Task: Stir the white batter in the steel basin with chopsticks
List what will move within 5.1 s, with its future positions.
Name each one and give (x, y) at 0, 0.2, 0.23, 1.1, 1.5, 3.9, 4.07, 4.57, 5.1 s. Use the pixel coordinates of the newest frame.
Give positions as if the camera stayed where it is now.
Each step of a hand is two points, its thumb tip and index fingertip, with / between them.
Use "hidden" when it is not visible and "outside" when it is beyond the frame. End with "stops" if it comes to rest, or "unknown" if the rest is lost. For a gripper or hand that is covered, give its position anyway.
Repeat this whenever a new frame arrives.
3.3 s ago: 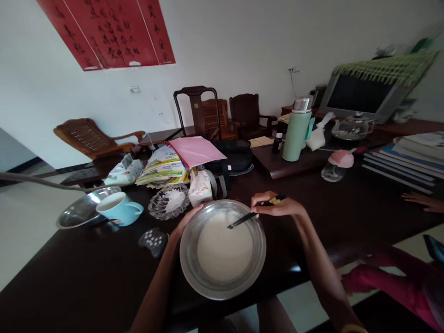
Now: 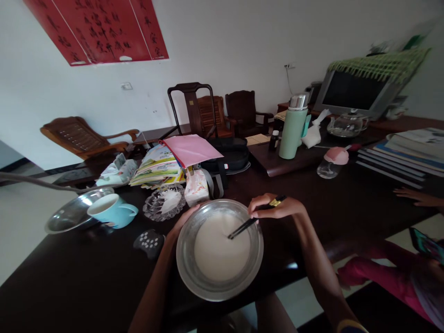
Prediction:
black chopsticks with gold bands: (257, 217) (242, 229) (241, 225) (240, 230) (258, 222) (241, 232) (244, 215) (238, 221) (237, 224)
right hand: (249, 220)/(251, 224) (242, 232)/(241, 233) (240, 228)/(239, 230) (243, 235)/(240, 234) (252, 223)/(251, 226) (240, 234)/(238, 235) (239, 220)/(237, 221) (235, 231)/(233, 228) (236, 230)/(235, 229)

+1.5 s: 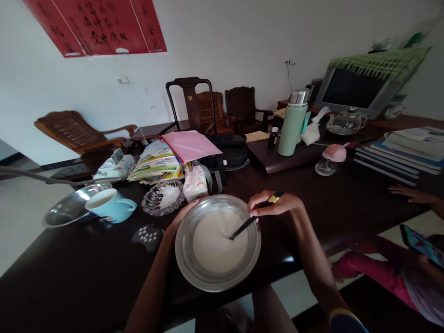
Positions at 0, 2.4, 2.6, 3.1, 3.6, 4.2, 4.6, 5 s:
black chopsticks with gold bands: (256, 216) (239, 226) (242, 210) (236, 215) (235, 218) (234, 226) (254, 222) (247, 206)
right hand: (249, 217)/(249, 220) (238, 228)/(236, 229) (237, 214)/(235, 215) (233, 225)/(231, 222) (234, 224)/(233, 223) (232, 233)/(231, 229) (246, 225)/(250, 224) (240, 211)/(244, 213)

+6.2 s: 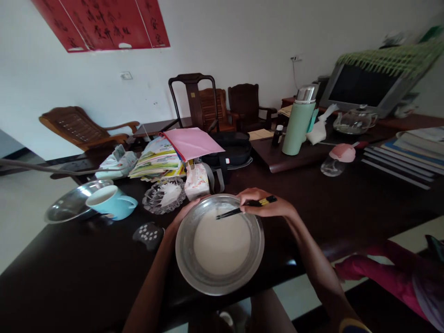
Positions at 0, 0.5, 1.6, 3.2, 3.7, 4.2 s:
black chopsticks with gold bands: (246, 208) (238, 212) (263, 210) (251, 228) (263, 210) (254, 206)
right hand: (241, 210)/(244, 213) (234, 220)/(234, 219) (255, 212)/(259, 216) (250, 237)/(248, 236) (255, 212)/(255, 215) (246, 207)/(247, 211)

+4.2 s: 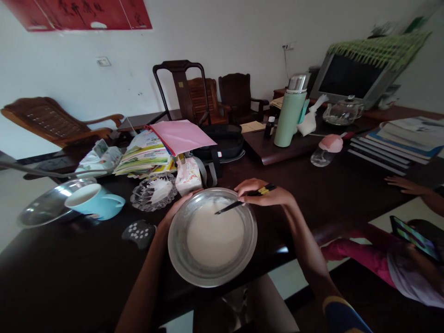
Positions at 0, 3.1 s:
black chopsticks with gold bands: (246, 200) (237, 210)
right hand: (238, 201)/(239, 205) (238, 216)/(235, 215)

